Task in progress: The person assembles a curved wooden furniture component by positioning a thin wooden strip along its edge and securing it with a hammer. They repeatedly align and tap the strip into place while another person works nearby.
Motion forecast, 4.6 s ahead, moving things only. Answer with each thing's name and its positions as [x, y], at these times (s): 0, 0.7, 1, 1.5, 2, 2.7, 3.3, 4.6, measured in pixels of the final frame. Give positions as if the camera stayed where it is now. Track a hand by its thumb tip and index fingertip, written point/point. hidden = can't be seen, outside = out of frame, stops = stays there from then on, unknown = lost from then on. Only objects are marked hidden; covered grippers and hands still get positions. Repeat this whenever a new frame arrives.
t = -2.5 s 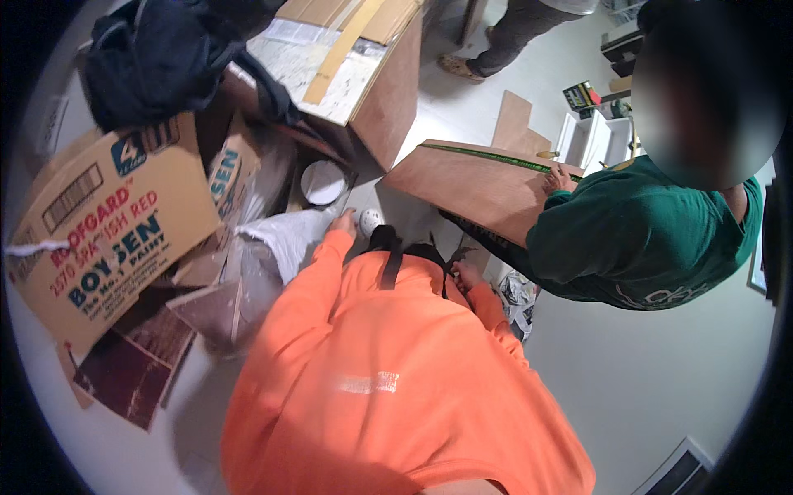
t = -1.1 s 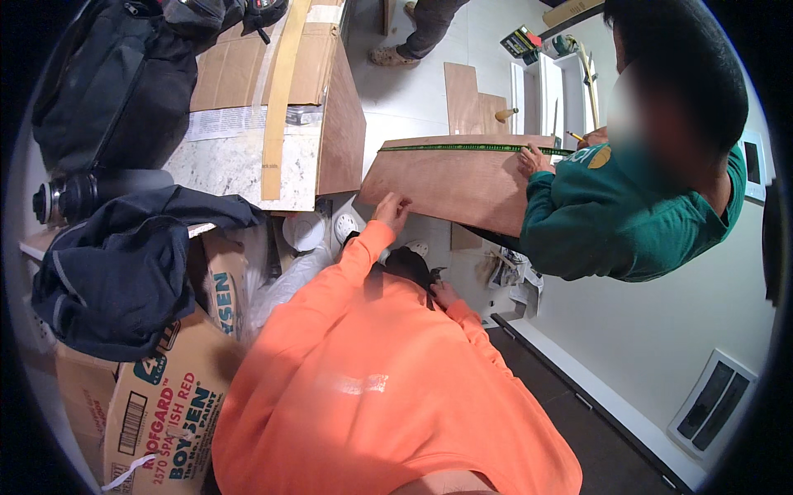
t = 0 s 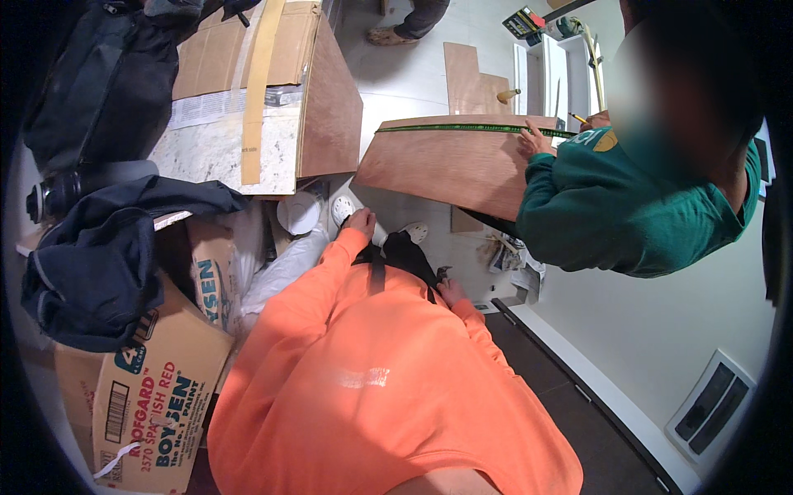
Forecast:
claw hammer with wooden handle: [444, 275] [450, 284] [468, 284] hidden hidden [478, 256] [470, 287] [469, 279]
plywood panel with light edge banding: [449, 163] [449, 163] [449, 163] [449, 163] [411, 126] [460, 168] [456, 160] [456, 168]
left hand: [375, 215]/[367, 216] [406, 216]/[409, 205] [420, 209]/[423, 195] [601, 439]/[611, 434] [397, 134]/[398, 124] [471, 129]/[471, 126] [494, 219]/[498, 208] [371, 229]/[370, 229]
right hand: [435, 284]/[444, 284] [444, 284]/[446, 287] [463, 292]/[468, 292] [476, 186]/[480, 176] [427, 88]/[416, 75] [470, 266]/[474, 265] [464, 291]/[470, 293] [463, 286]/[470, 287]

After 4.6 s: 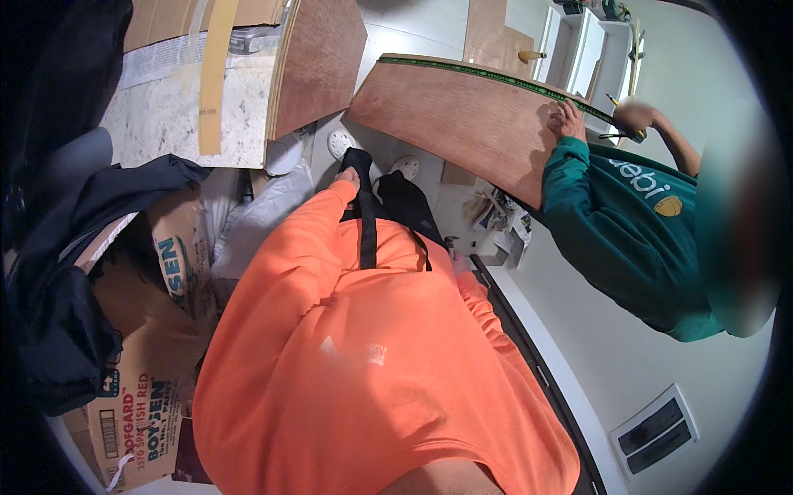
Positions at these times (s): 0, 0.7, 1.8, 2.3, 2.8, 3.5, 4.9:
plywood panel with light edge banding: [458, 124] [458, 124] [458, 124] [458, 124] [458, 124] [458, 124] [457, 105]
left hand: [355, 176]/[354, 176] [359, 174]/[358, 174] [356, 173]/[355, 173] [356, 171]/[354, 172] [354, 172]/[354, 171] [353, 172]/[353, 171] [444, 139]/[442, 124]

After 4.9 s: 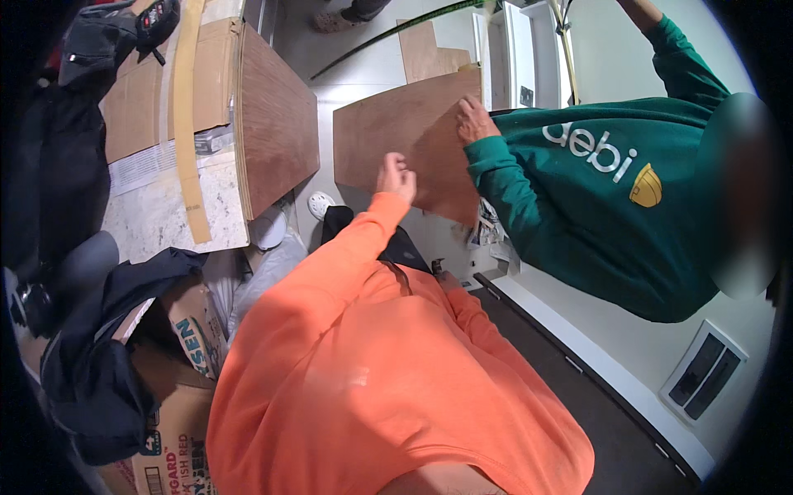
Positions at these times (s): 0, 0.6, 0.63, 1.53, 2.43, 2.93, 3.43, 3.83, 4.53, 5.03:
claw hammer with wooden handle: [437, 267] [449, 238] [450, 236] [407, 121] [399, 99] [404, 92] [404, 96] [409, 112] [379, 177] [368, 242]
plywood panel with light edge banding: [406, 139] [367, 78] [364, 69] [329, 118] [358, 90] [378, 85] [378, 83] [364, 95] [375, 122] [369, 191]
left hand: [399, 176]/[393, 162] [373, 185]/[352, 148] [368, 186]/[344, 149] [338, 222]/[311, 191] [365, 106]/[348, 83] [378, 112]/[359, 76] [379, 111]/[357, 79] [374, 160]/[342, 131] [370, 248]/[352, 234] [364, 313]/[349, 302]
right hand: [429, 277]/[437, 275] [446, 228]/[447, 229] [445, 227]/[446, 228] [404, 127]/[408, 135] [394, 112]/[388, 111] [404, 104]/[396, 112] [403, 109]/[394, 111] [404, 123]/[394, 123] [388, 181]/[380, 161] [386, 228]/[376, 222]

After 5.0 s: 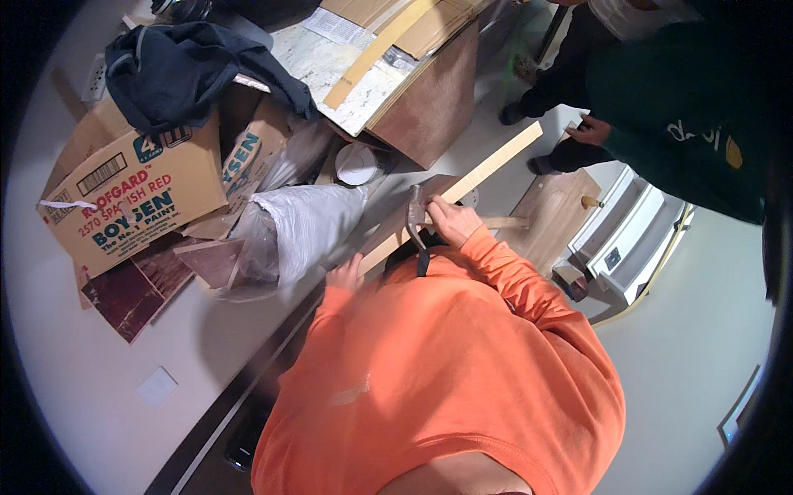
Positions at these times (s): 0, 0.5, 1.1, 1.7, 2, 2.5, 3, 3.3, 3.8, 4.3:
claw hammer with wooden handle: [419, 217] [410, 243] [468, 245] [471, 249] [470, 247] [453, 243] [458, 245] [456, 244] [392, 233] [389, 255]
plywood panel with light edge banding: [444, 202] [425, 221] [436, 217] [437, 221] [437, 222] [429, 218] [431, 218] [430, 219] [420, 210] [392, 228]
left hand: [359, 275]/[358, 255] [372, 168]/[358, 153] [385, 129]/[366, 128] [399, 125]/[385, 118] [397, 123]/[382, 115] [391, 134]/[368, 132] [384, 133]/[366, 129] [383, 138]/[364, 138] [370, 264]/[357, 243] [332, 270]/[327, 262]
right hand: [439, 219]/[437, 208] [415, 244]/[411, 233] [415, 250]/[412, 240] [419, 253]/[417, 244] [418, 252]/[416, 243] [415, 246]/[411, 237] [411, 249]/[410, 241] [409, 247]/[407, 238] [405, 236]/[406, 224] [390, 266]/[394, 249]

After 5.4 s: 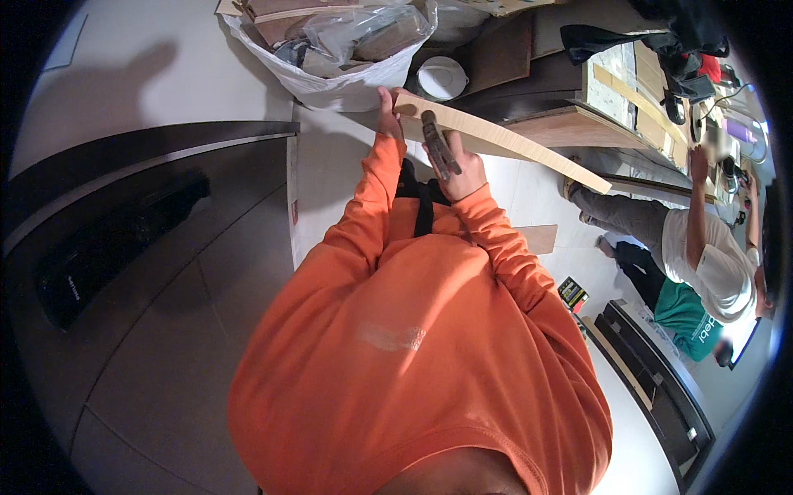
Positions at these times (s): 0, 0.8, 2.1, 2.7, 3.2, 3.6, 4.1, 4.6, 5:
claw hammer with wooden handle: [437, 145] [536, 189] [542, 197] [549, 177] [561, 175] [521, 185] [498, 177] [430, 172] [398, 226]
plywood panel with light edge banding: [496, 140] [508, 159] [532, 159] [536, 170] [531, 158] [535, 155] [522, 155] [518, 165] [513, 164]
left hand: [374, 89]/[411, 102] [419, 124]/[417, 118] [550, 152]/[551, 146] [552, 155]/[555, 148] [551, 142]/[547, 131] [561, 156]/[561, 149] [551, 160]/[555, 157] [547, 173]/[555, 173] [543, 166]/[548, 158]
right hand: [427, 149]/[442, 136] [524, 182]/[526, 182] [535, 191]/[550, 190] [536, 179]/[553, 180] [553, 178]/[563, 178] [518, 177]/[530, 174] [484, 177]/[503, 174] [424, 173]/[445, 161] [361, 173]/[375, 156]

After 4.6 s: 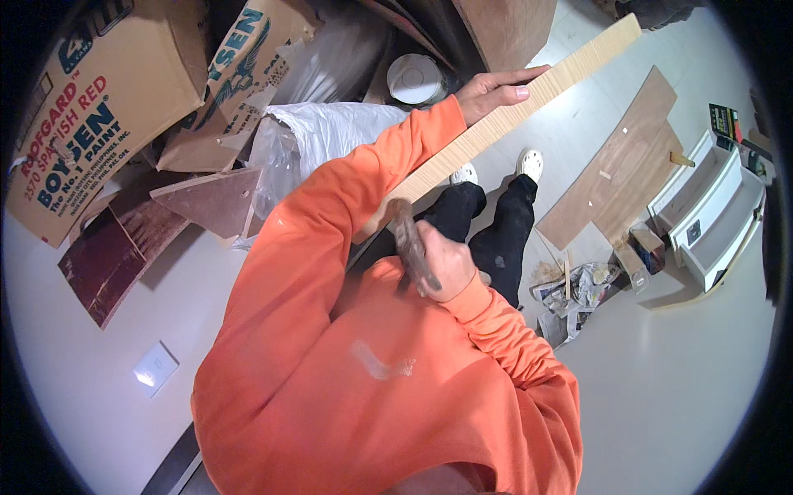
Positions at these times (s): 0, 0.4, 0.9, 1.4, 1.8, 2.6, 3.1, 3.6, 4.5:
claw hammer with wooden handle: [410, 244] [459, 281] [550, 289] [555, 322] [568, 319] [522, 325] [550, 321] [580, 303] hidden
plywood panel with light edge banding: [496, 124] [486, 127] [473, 120] [458, 145] [522, 168] [670, 321] [708, 310] [715, 291] [734, 295]
left hand: [527, 94]/[546, 73] [514, 93]/[523, 64] [435, 110]/[433, 77] [405, 169]/[406, 141] [449, 199]/[474, 172] [699, 300]/[700, 315] [724, 301]/[726, 308] [723, 291]/[721, 301] [718, 203]/[721, 184]
right hand: [408, 249]/[414, 220] [380, 279]/[378, 257] [544, 287]/[547, 282] [556, 319]/[554, 314] [565, 316]/[563, 311] [530, 318]/[520, 314] [558, 320]/[545, 317] [589, 299]/[576, 299] [601, 322]/[592, 321]

